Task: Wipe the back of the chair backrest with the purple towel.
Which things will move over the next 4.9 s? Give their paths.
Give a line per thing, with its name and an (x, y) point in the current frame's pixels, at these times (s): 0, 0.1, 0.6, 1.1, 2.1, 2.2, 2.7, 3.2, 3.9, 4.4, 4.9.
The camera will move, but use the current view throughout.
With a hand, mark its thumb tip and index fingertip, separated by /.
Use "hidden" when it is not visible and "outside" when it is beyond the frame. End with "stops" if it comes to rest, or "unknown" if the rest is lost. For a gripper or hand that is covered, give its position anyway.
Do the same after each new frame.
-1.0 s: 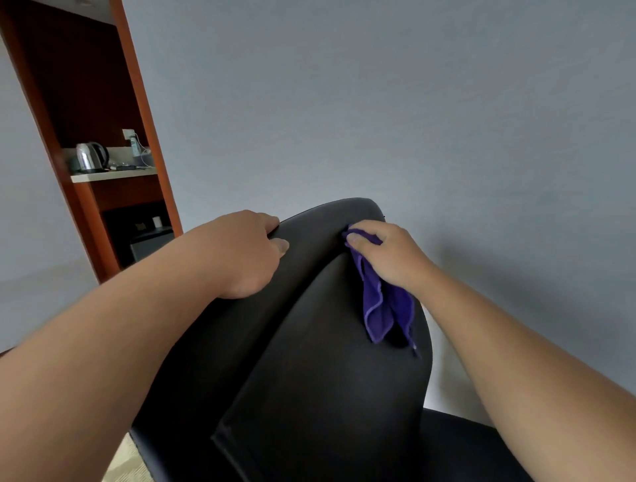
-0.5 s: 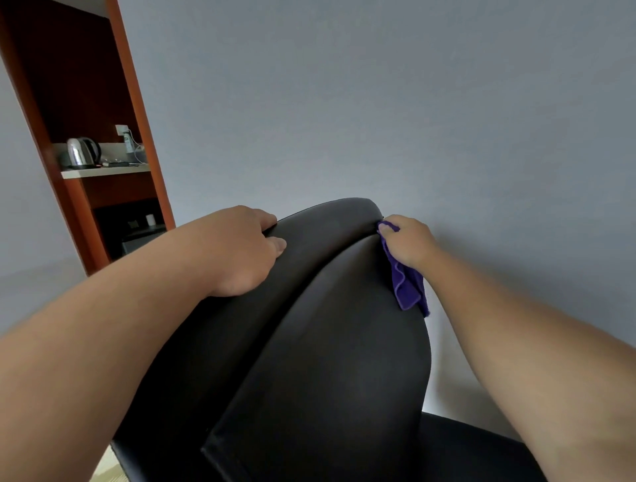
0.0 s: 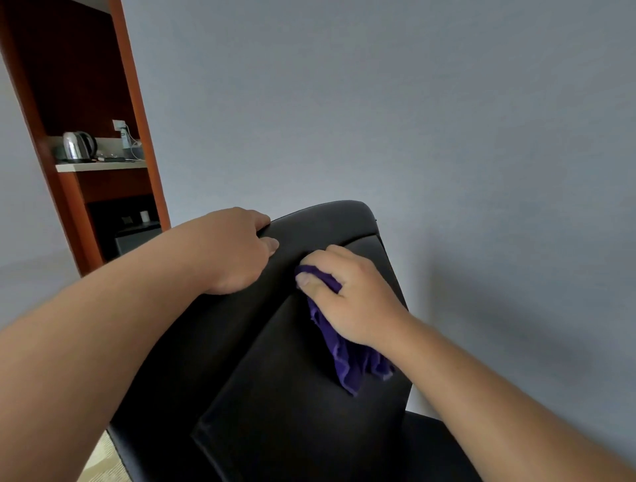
purple towel: (346, 348) (359, 339) (385, 281) (339, 345) hidden hidden hidden hidden hidden hidden hidden
black office chair: (293, 373) (295, 374) (293, 368) (302, 421) outside outside hidden hidden hidden hidden hidden
left hand: (279, 233)/(272, 213) (279, 233)/(272, 223) (273, 232)/(268, 229) (263, 236)/(258, 243) (244, 265)/(263, 255) (237, 269)/(273, 278) unknown
right hand: (302, 271)/(293, 271) (316, 258)/(308, 255) (370, 225)/(365, 234) (307, 259)/(313, 276) outside outside unknown

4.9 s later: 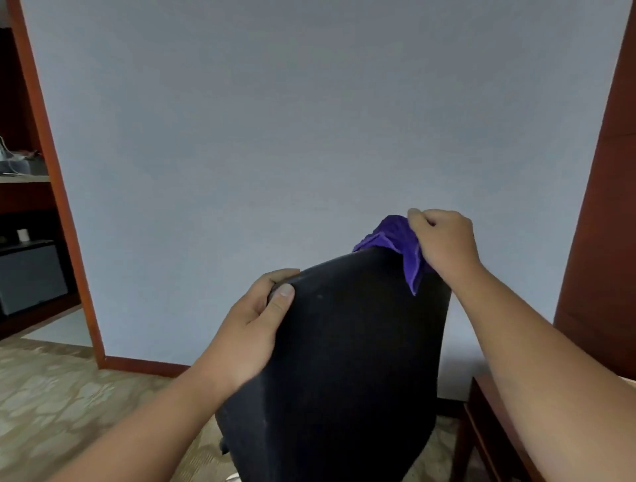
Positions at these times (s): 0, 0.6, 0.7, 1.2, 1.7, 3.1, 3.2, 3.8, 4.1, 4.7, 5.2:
purple towel: (396, 241) (420, 280) (438, 272) (458, 260) (463, 268) (462, 276) (463, 281) (460, 250) (475, 272) (464, 285) (460, 319)
black office chair: (343, 373) (389, 395) (391, 394) (379, 357) (377, 344) (382, 334) (382, 333) (374, 330) stops
left hand: (287, 283)/(302, 273) (403, 266)/(409, 270) (413, 261)/(418, 262) (411, 341)/(420, 310) (407, 335)/(424, 305) (417, 338)/(431, 303) (418, 339)/(430, 303) (419, 338)/(431, 302) (415, 336)/(429, 302) (413, 339)/(432, 302) (410, 334)/(427, 304)
right hand: (412, 211)/(421, 242) (418, 261)/(424, 260) (428, 272)/(437, 268) (451, 290)/(458, 265) (450, 311)/(462, 286) (467, 299)/(466, 294) (458, 316)/(461, 305) (471, 233)/(472, 238) (479, 281)/(479, 284) (455, 290)/(471, 275) (439, 333)/(450, 318)

